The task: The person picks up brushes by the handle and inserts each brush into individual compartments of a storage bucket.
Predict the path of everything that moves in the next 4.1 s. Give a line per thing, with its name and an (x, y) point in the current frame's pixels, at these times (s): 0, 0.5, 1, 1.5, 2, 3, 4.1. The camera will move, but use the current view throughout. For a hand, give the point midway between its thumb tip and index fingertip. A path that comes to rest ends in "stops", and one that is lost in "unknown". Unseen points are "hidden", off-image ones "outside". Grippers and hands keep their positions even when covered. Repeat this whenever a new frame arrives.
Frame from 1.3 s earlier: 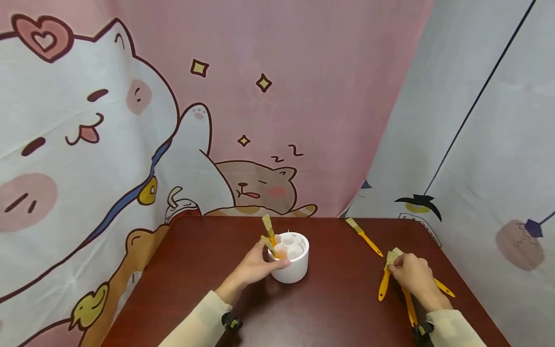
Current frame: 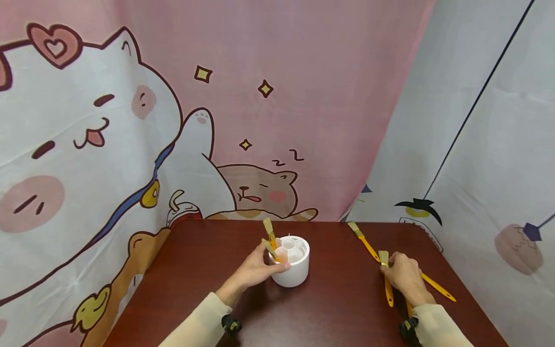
yellow-handled paintbrush: (387, 278) (386, 278) (387, 277) (390, 275) (382, 270) (368, 264) (346, 254)
right hand: (394, 268) (393, 265) (393, 266) (395, 263) (386, 257) (372, 253) (352, 247)

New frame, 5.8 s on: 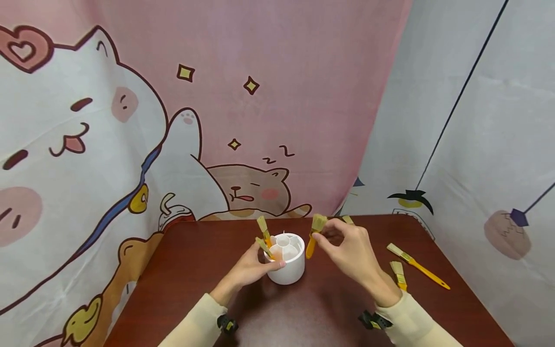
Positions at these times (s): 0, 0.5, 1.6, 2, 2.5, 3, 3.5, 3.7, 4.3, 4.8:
yellow-handled paintbrush: (314, 236) (298, 241) (289, 245) (289, 251) (289, 254) (296, 257) (275, 261) stops
right hand: (322, 236) (311, 238) (297, 247) (297, 256) (294, 260) (303, 256) (317, 255) (321, 254) (333, 257) (351, 258)

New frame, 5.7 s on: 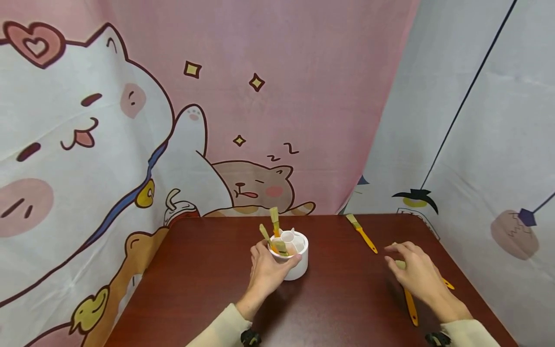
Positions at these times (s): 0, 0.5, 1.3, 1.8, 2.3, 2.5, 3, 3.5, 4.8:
yellow-handled paintbrush: (409, 299) (409, 299) (402, 292) (405, 293) (409, 288) (409, 286) (401, 268) (385, 252) (351, 229)
right hand: (392, 257) (404, 263) (412, 275) (409, 273) (407, 274) (406, 273) (402, 265) (392, 259) (357, 246)

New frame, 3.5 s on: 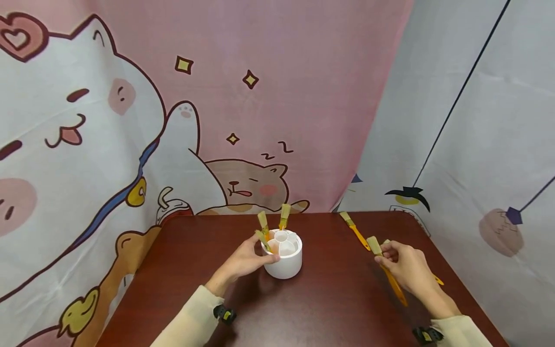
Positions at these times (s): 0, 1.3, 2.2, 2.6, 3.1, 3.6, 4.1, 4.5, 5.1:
yellow-handled paintbrush: (388, 271) (346, 250) (326, 245) (318, 243) (313, 239) (304, 235) (299, 235) (297, 236) (291, 240)
right hand: (385, 256) (350, 244) (333, 243) (325, 242) (318, 239) (310, 237) (306, 237) (302, 237) (296, 243)

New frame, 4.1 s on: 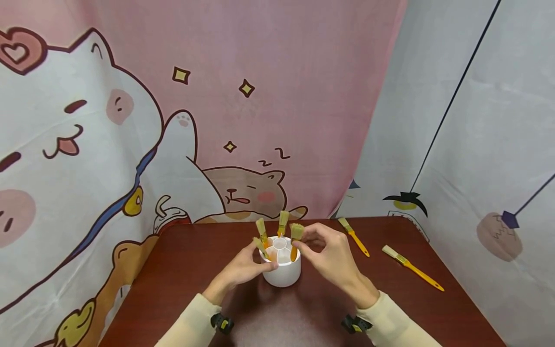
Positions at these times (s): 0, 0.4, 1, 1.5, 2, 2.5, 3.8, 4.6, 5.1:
yellow-handled paintbrush: (295, 242) (293, 242) (290, 245) (283, 249) (281, 252) (281, 254) (263, 247) stops
right hand: (303, 243) (299, 244) (293, 249) (291, 256) (289, 260) (290, 263) (330, 255) (353, 250) (361, 243)

